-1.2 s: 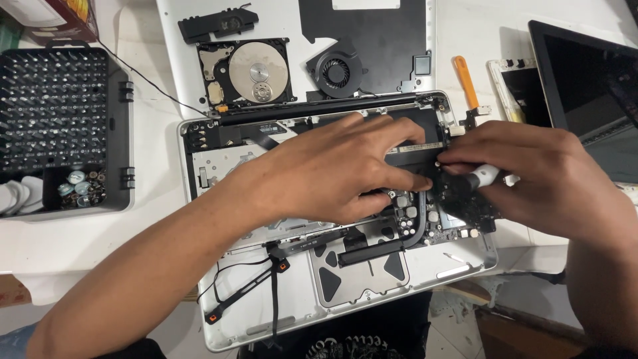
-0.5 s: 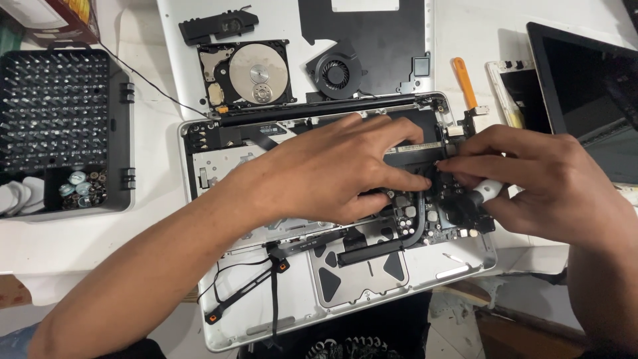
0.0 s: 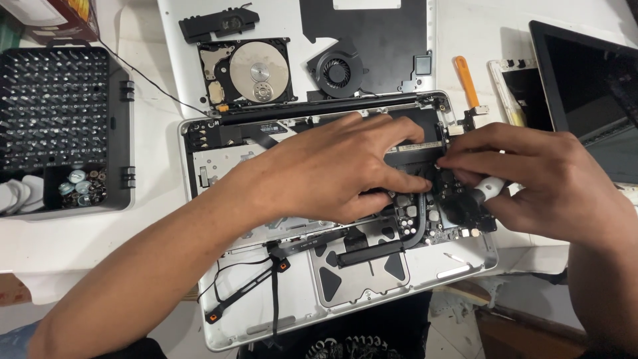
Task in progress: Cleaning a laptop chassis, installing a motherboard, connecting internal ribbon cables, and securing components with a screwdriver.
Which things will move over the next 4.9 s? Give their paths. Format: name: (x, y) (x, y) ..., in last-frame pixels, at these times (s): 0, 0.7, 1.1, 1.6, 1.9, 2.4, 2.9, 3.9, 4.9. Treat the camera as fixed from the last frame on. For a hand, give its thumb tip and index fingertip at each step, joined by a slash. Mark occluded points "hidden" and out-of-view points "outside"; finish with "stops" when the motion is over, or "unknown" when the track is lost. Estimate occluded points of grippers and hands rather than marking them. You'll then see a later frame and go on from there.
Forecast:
white and black screwdriver: (489, 188) (472, 207) (468, 211) (484, 208) (506, 187) (549, 146) (568, 142) (566, 142) (571, 144)
left hand: (385, 201)/(427, 188) (387, 201)/(428, 183) (388, 204)/(430, 178) (389, 199)/(436, 170) (387, 202)/(440, 170) (389, 196)/(435, 177) (389, 200)/(436, 177) (388, 198)/(433, 178) (387, 202)/(439, 171)
right hand: (499, 180)/(446, 164) (490, 179)/(448, 168) (490, 181)/(447, 169) (468, 169)/(453, 159) unknown

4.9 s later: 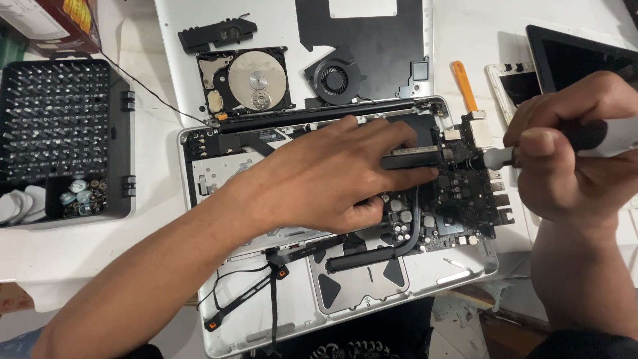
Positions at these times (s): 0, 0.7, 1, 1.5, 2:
white and black screwdriver: (563, 145) (553, 118) (539, 89) (497, 93) (499, 134)
black motherboard with heat pipe: (435, 200) (430, 194) (424, 185) (410, 181) (406, 176)
left hand: (383, 205)/(433, 173) (380, 204)/(426, 174) (375, 193)/(421, 162) (367, 194)/(405, 170) (360, 184)/(401, 159)
right hand: (536, 121)/(545, 131) (474, 136)/(517, 99) (436, 106)/(539, 51) (460, 129)/(534, 43) (447, 153)/(439, 137)

